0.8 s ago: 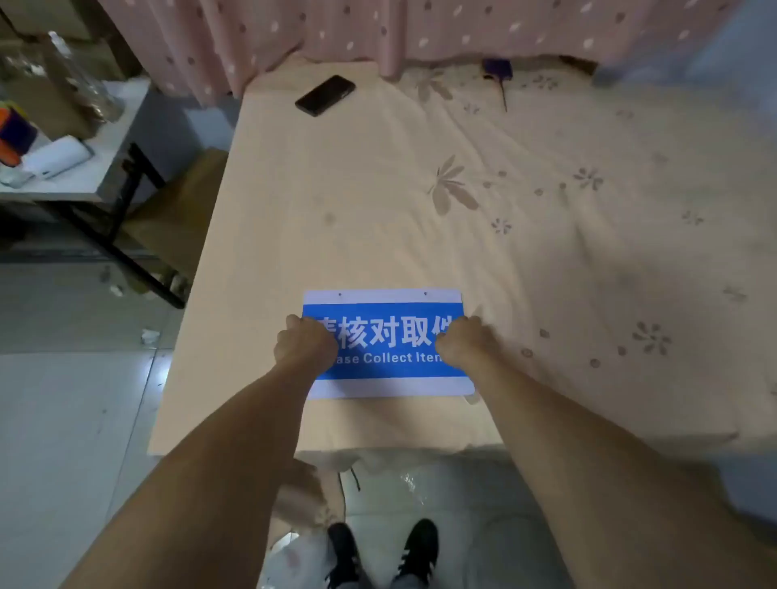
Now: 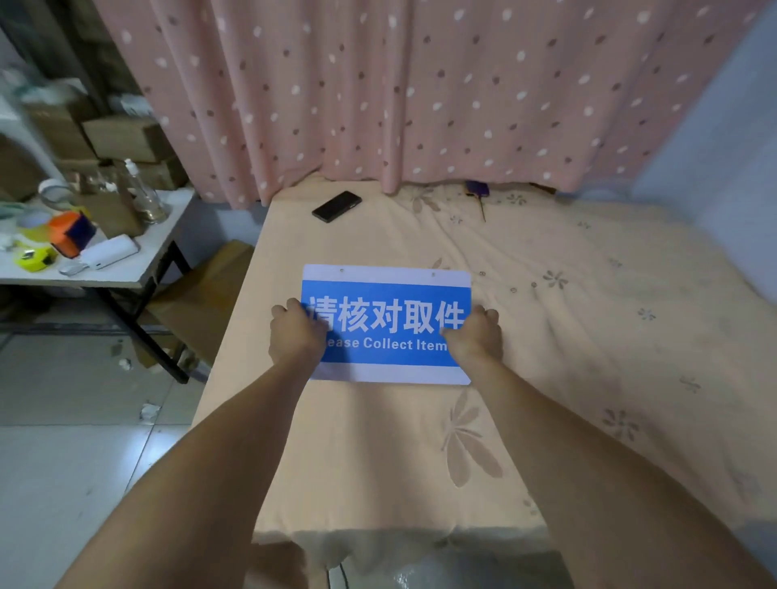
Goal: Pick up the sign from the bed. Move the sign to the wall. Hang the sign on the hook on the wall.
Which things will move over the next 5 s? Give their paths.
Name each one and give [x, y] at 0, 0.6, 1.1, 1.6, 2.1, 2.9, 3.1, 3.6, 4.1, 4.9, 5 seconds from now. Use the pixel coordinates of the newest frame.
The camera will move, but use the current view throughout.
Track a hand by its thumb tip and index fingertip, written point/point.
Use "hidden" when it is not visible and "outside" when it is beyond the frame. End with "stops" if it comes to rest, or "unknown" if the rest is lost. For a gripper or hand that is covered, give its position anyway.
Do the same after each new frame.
blue and white sign: [386, 323] outside outside outside hidden hidden hidden hidden hidden hidden hidden
left hand: [319, 318]/[303, 315] outside outside outside outside unknown
right hand: [446, 328]/[466, 321] [542, 12]/outside outside outside unknown

